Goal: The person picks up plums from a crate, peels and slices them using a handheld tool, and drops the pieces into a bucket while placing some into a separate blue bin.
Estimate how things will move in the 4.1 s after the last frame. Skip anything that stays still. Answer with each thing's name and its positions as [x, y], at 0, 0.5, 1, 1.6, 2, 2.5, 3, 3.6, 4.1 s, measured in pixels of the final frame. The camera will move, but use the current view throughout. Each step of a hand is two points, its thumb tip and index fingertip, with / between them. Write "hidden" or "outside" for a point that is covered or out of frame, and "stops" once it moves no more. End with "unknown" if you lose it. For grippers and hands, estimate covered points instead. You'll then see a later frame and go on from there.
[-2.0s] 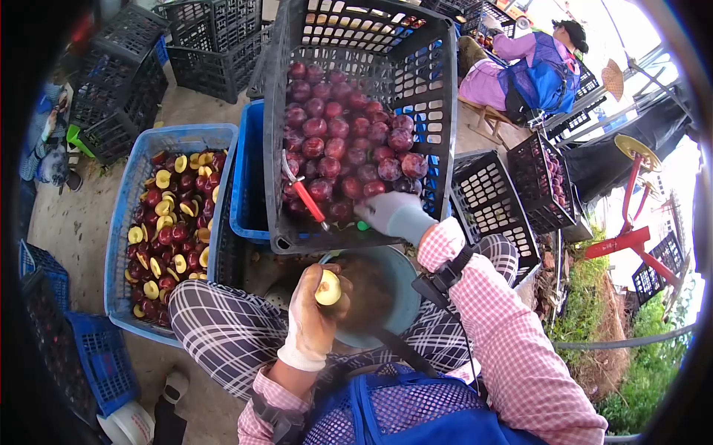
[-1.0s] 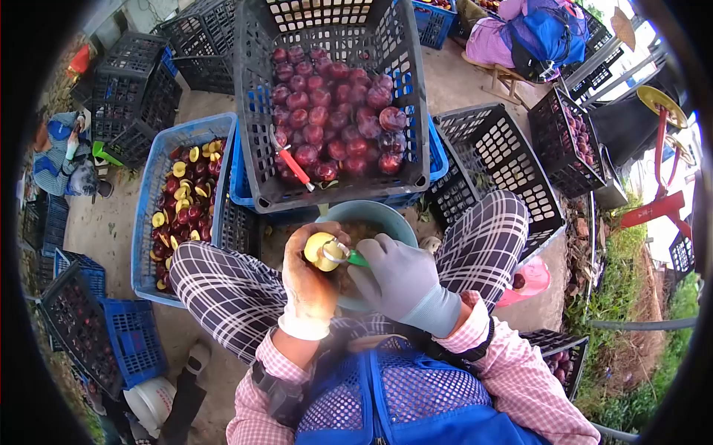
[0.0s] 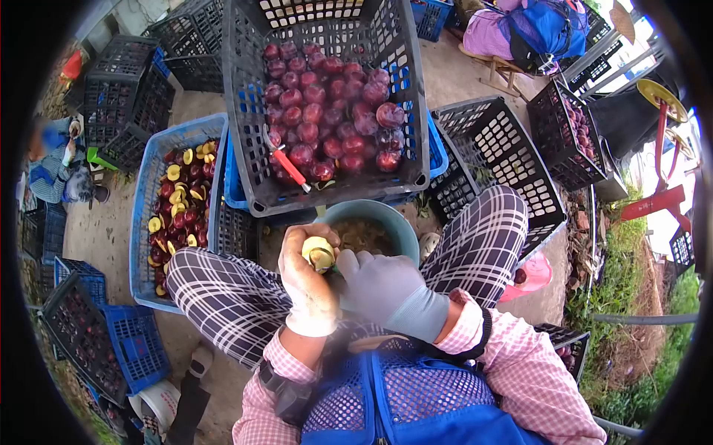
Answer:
green-handled pitting tool: [328, 268] [328, 265] [338, 270] [380, 237] [346, 221] [350, 237] [371, 219] [338, 180] [350, 176]
red-handled curved knife: [285, 162] [285, 162] [285, 162] [285, 162] [285, 162] [285, 162] [285, 162] [285, 162] [423, 138]
yellow-fleshed plum half: [317, 254] [312, 252] [321, 259] [332, 226] [324, 217] hidden hidden hidden hidden
left hand: [300, 232]/[323, 234] [294, 235]/[319, 237] [301, 226]/[331, 243] [307, 204]/[337, 206] [328, 230]/[326, 202] [301, 238]/[298, 205] [145, 194]/[130, 179] [308, 158]/[298, 156] [377, 117]/[381, 113]
right hand: [346, 282]/[355, 267] [328, 284]/[336, 266] [339, 285]/[337, 290] [380, 242]/[386, 227] [333, 234]/[339, 203] [323, 253]/[320, 227] [353, 227]/[361, 212] [352, 168]/[352, 155] [431, 115]/[415, 116]

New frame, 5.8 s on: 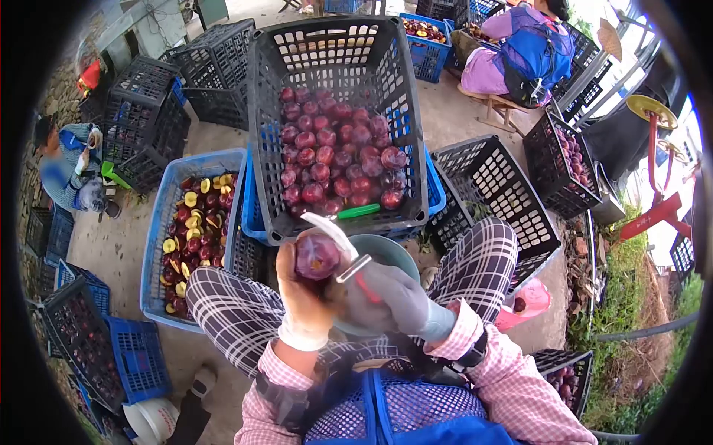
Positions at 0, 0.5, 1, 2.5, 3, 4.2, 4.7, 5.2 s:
green-handled pitting tool: [354, 212] [354, 212] [354, 212] [354, 212] [354, 212] hidden [352, 216] [382, 219]
red-handled curved knife: [354, 269] [367, 283] [368, 267] [371, 269] [378, 229] [310, 142] [326, 185] [326, 185]
dark red plum: [316, 257] [325, 250] [354, 249] [348, 241] [358, 254] [301, 271] [296, 268] [305, 267]
left hand: [283, 245]/[318, 230] [304, 270]/[325, 218] [343, 270]/[349, 219] [342, 248]/[340, 224] [359, 265]/[347, 228] [288, 259]/[311, 259] [282, 258]/[304, 256] [281, 252]/[314, 250]
right hand: [361, 276]/[349, 291] [364, 298]/[370, 281] [366, 283]/[380, 279] [370, 276]/[380, 273] [364, 252]/[375, 244] [307, 162]/[310, 152] [355, 212]/[358, 203] [375, 233]/[376, 218]

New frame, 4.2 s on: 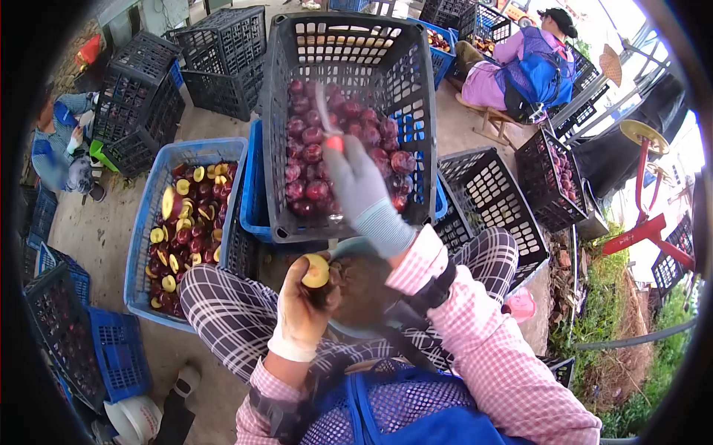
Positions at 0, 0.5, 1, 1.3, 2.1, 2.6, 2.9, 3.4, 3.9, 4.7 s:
green-handled pitting tool: hidden [353, 215] [392, 222] [373, 289] [379, 293] [371, 286] [362, 291] [374, 293] [383, 295] [359, 200]
red-handled curved knife: [332, 138] [333, 184] stops
dark red plum: [315, 273] [306, 268] [318, 268] [348, 274] [370, 275] [362, 273] [358, 275] [360, 283] [334, 260] hidden
left hand: [303, 259]/[326, 260] [291, 257]/[314, 256] [294, 251]/[328, 251] [326, 249]/[354, 247] [349, 250]/[369, 252] [331, 243]/[367, 253] [328, 243]/[362, 258] [348, 252]/[367, 269] [311, 227]/[338, 239] [332, 201]/[323, 195]
right hand: [330, 159]/[331, 149] [362, 214]/[364, 204] [393, 237]/[393, 222] [378, 299]/[383, 290] [376, 304]/[388, 294] [371, 304]/[375, 296] [371, 305]/[385, 295] [374, 303]/[380, 325] [391, 305]/[397, 294] [374, 204]/[373, 190]

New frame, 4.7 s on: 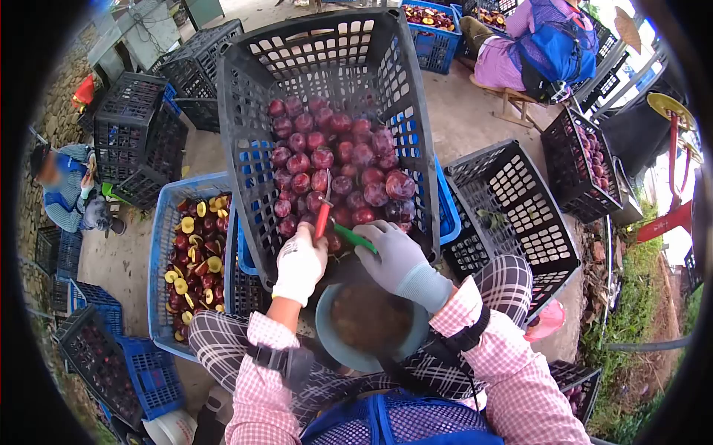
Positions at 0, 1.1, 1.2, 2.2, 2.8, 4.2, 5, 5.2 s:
red-handled curved knife: [324, 212] [358, 273] [360, 292] [370, 320] [381, 343] [371, 324] [378, 292] [368, 292]
dark red plum: hidden [356, 278] [355, 285] [349, 350] [334, 344] [337, 324] [364, 336] [364, 335]
left hand: [322, 241]/[312, 234] [323, 257]/[360, 245] [315, 271]/[364, 258] [303, 325]/[353, 300] [313, 363]/[327, 310] [342, 336]/[329, 305] [378, 359]/[358, 322] [373, 358]/[355, 321]
right hand: [359, 250]/[360, 231] [376, 288]/[381, 277] [370, 310]/[376, 296] [351, 367]/[358, 320] [377, 376]/[389, 366] [365, 345]/[380, 341] [372, 323]/[367, 309] [362, 320]/[356, 306]

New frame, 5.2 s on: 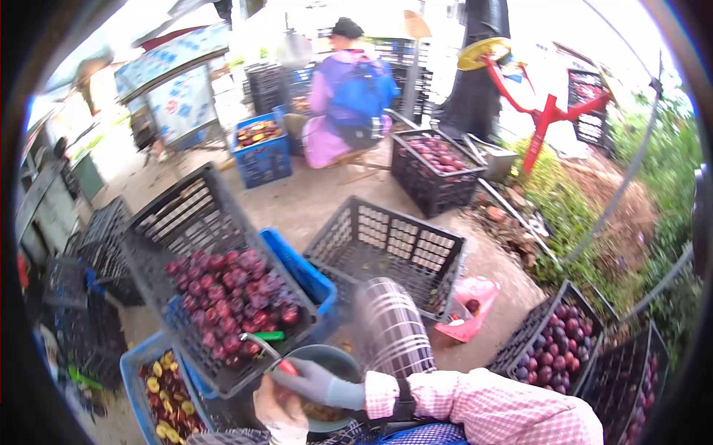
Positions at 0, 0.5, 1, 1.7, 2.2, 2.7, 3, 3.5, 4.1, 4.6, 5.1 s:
green-handled pitting tool: [265, 336] [265, 336] [265, 336] [265, 336] [258, 336] [274, 323] [283, 400] [289, 410] [288, 408] [296, 404] [295, 340]
red-handled curved knife: [282, 363] [277, 357] [266, 347] [244, 377] [233, 345] stops
dark red plum: [283, 386] [263, 389] [263, 403] [234, 389] [245, 401] [241, 403] [252, 405] [265, 411] [267, 407] [258, 397] [131, 399]
yellow-fleshed plum half: hidden [276, 381] [257, 368] hidden hidden hidden hidden hidden hidden hidden hidden
left hand: [294, 396]/[268, 377] [251, 388]/[267, 381] [254, 401]/[263, 392] [228, 393]/[230, 377] [231, 394]/[240, 388] [216, 398]/[235, 388] [219, 399]/[250, 391] [274, 408]/[233, 387] [248, 395]/[264, 392] [230, 388]/[262, 388] [129, 390]/[122, 394]
right hand: [275, 376]/[272, 372] [275, 373]/[267, 369] [259, 366]/[256, 356] [244, 385]/[247, 374] [263, 333]/[262, 329] [276, 333]/[265, 331] [281, 408]/[282, 397] [289, 418]/[296, 405] [288, 415]/[294, 407] [294, 407]/[305, 417] [301, 349]/[292, 335]

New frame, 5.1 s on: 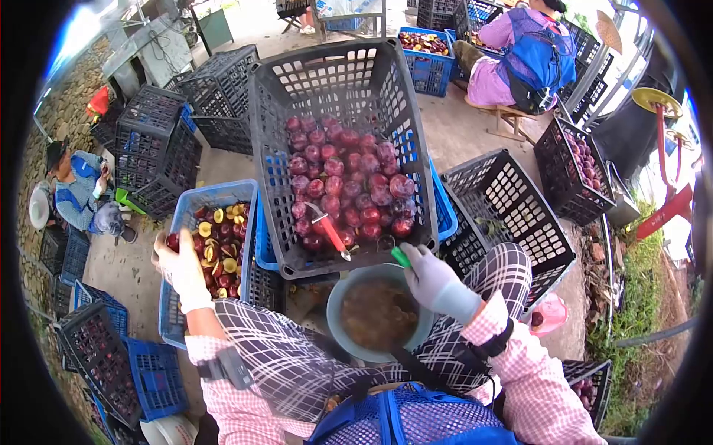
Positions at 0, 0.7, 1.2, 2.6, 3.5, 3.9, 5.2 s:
green-handled pitting tool: [399, 256] [382, 249] [372, 245] stops
red-handled curved knife: [328, 228] [385, 212] [445, 201] [365, 283] [358, 301] [384, 270] [378, 305]
dark red plum: hidden hidden hidden [328, 295] [339, 309] [346, 290] [353, 292]
left hand: [178, 231]/[165, 231] [394, 246]/[398, 225] [314, 131]/[308, 130] [296, 272]/[330, 261] [309, 292]/[334, 282] [315, 303]/[326, 266] [362, 301]/[343, 268]
right hand: [406, 270]/[405, 251] [384, 210]/[373, 214] [444, 178]/[431, 198] [377, 297]/[367, 293] [357, 318]/[355, 320] [361, 301]/[364, 273] [374, 320]/[385, 316]

